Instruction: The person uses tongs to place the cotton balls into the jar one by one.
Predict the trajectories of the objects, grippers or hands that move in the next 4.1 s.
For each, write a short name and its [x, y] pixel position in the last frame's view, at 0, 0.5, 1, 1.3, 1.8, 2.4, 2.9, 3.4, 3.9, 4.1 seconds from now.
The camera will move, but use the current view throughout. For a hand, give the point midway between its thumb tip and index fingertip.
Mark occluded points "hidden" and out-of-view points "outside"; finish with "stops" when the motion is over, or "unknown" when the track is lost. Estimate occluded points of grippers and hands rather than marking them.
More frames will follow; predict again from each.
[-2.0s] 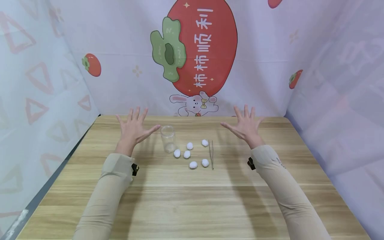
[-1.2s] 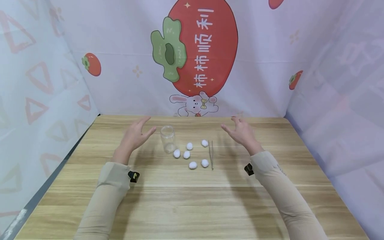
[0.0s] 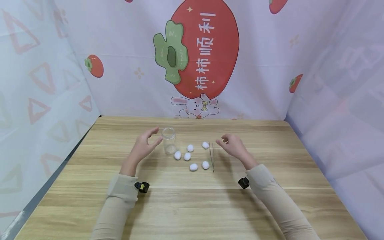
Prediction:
metal tweezers: [212, 157] [212, 157] [212, 157] [212, 157] [212, 157] [213, 157] [213, 157] [215, 153] [214, 149] [214, 148]
left hand: [160, 133] [163, 135] [166, 136] [168, 136] stops
right hand: [220, 139] [218, 147] [215, 153] [214, 156] [212, 158] [212, 160] [213, 159] [214, 155] [214, 151] [214, 150]

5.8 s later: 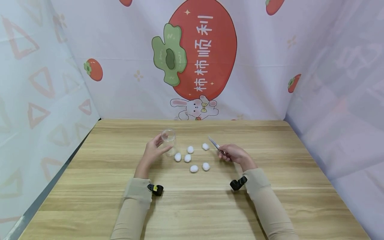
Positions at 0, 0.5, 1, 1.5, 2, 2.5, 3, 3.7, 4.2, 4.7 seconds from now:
white cotton ball: [205, 147] [205, 147] [205, 147] [205, 147] [204, 147] [204, 147] [203, 145] [202, 142] [201, 141] [198, 139]

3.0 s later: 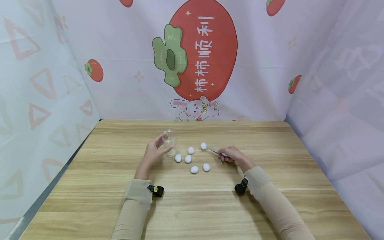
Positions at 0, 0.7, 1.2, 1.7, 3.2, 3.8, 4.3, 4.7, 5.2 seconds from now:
metal tweezers: [218, 153] [218, 151] [217, 150] [214, 148] [202, 141] [196, 140] [189, 140] stops
white cotton ball: [203, 146] [202, 143] [201, 141] [199, 140] [185, 133] [179, 131] [172, 132] stops
right hand: [218, 155] [218, 154] [217, 152] [215, 151] [202, 144] [196, 143] [189, 143] stops

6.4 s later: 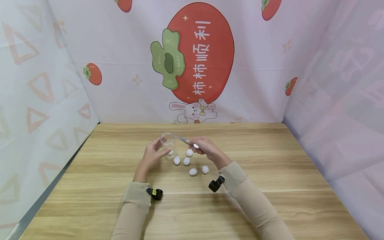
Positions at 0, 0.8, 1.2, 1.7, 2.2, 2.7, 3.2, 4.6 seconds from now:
metal tweezers: [188, 143] [197, 148] [200, 151] [203, 154] [208, 154] [211, 156] [214, 157] [221, 166]
right hand: [189, 146] [196, 151] [198, 154] [203, 156] [209, 158] [212, 159] [215, 160] [223, 170]

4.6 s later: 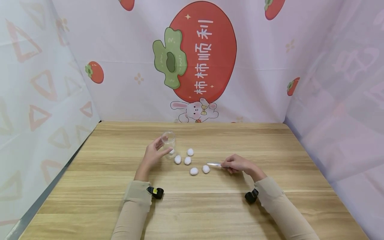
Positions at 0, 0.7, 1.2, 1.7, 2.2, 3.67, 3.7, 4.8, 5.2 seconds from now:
metal tweezers: [222, 165] [222, 168] [220, 170] [220, 169] [221, 167] [219, 158] [219, 158] [217, 152] [215, 148]
white cotton ball: [206, 169] [206, 169] [205, 170] [204, 168] [205, 165] [202, 155] [202, 155] [199, 148] [197, 143]
right hand: [224, 169] [225, 172] [223, 173] [222, 173] [223, 171] [221, 162] [221, 162] [218, 156] [215, 152]

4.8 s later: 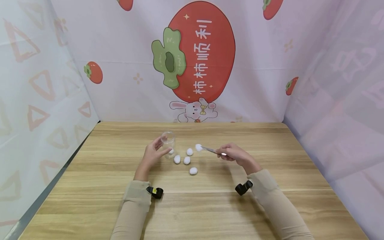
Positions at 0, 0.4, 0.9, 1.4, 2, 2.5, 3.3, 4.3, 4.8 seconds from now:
metal tweezers: [216, 151] [214, 148] [210, 145] [203, 143] [199, 141] [195, 140] [189, 138] [185, 138] [184, 139]
white cotton ball: [199, 147] [196, 143] [193, 140] [186, 137] [182, 135] [178, 133] [172, 132] [169, 132] [169, 155]
right hand: [217, 155] [214, 152] [211, 149] [205, 147] [200, 145] [196, 143] [190, 141] [186, 141] [185, 142]

